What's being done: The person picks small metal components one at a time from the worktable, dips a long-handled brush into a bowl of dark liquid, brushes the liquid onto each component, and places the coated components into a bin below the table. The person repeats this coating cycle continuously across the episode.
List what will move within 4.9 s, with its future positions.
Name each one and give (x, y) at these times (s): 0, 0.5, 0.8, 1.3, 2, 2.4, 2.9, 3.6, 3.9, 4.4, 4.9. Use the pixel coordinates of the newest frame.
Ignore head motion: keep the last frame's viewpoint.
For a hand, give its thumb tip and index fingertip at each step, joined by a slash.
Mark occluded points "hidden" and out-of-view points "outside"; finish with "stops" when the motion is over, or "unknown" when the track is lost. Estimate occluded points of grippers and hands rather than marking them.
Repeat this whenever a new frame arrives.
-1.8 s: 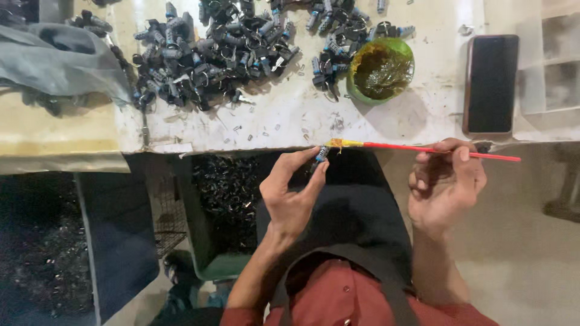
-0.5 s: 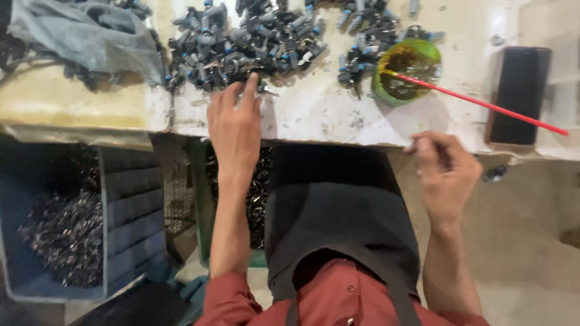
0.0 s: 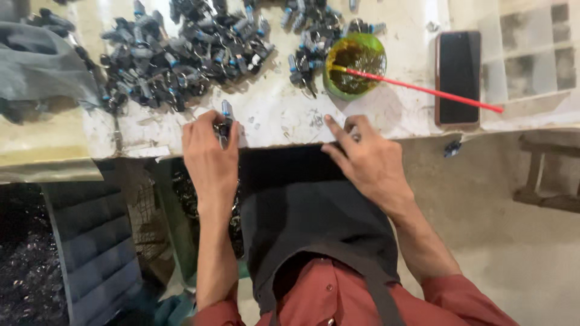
red long-handled brush: (417, 89) (417, 89) (417, 89) (417, 89) (383, 122) (409, 109) (401, 80) stops
small lock cylinder with key: (224, 121) (275, 152) (301, 168) (313, 158) (282, 139) (287, 138) hidden hidden hidden hidden hidden
small lock cylinder with key: hidden hidden hidden hidden hidden hidden hidden hidden hidden (223, 102) (268, 145)
right hand: (328, 150)/(330, 123) (345, 166)/(343, 158) (325, 163)/(326, 154) (331, 151)/(332, 137) (431, 118)/(409, 123) (461, 115)/(433, 118) (356, 119)/(359, 104) (325, 121)/(324, 112) (329, 120)/(333, 112) (328, 130)/(329, 122) (319, 146)/(318, 139)

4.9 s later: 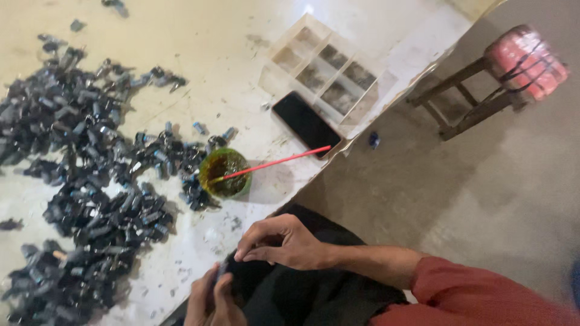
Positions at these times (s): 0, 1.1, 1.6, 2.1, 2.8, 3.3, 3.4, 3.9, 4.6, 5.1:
red long-handled brush: (270, 164) (265, 169) (295, 186) (291, 151) (220, 189) (220, 189) hidden hidden hidden hidden
small lock cylinder with key: (220, 274) (234, 267) (221, 258) (189, 314) hidden hidden hidden hidden hidden hidden
small lock cylinder with key: hidden hidden hidden hidden hidden (155, 232) (145, 249) (209, 244) (249, 225) (232, 247)
left hand: (217, 273)/(210, 266) (244, 270)/(224, 264) (231, 260)/(210, 257) (203, 309)/(183, 311) (183, 258)/(170, 246) (166, 234)/(152, 233) (157, 248)/(146, 243) (212, 249)/(211, 240) (247, 256)/(227, 253) (245, 266)/(230, 253)
right hand: (250, 255)/(244, 251) (275, 183)/(273, 175) (326, 161)/(315, 174) (319, 140)/(307, 149) (254, 212)/(239, 198) (250, 192)/(242, 188) (246, 189)/(240, 189) (238, 189)/(236, 186) (244, 197)/(239, 193) (249, 188)/(251, 188)

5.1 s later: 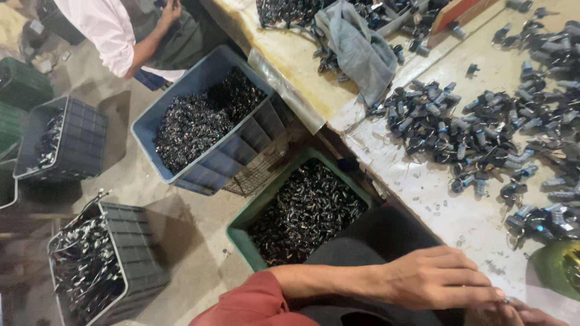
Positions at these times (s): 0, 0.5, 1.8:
small lock cylinder with key: (470, 271) (452, 253) hidden
left hand: (467, 295)/(493, 285) (461, 264)/(464, 248) (323, 237)/(326, 218)
right hand: (513, 281)/(514, 284) outside unknown

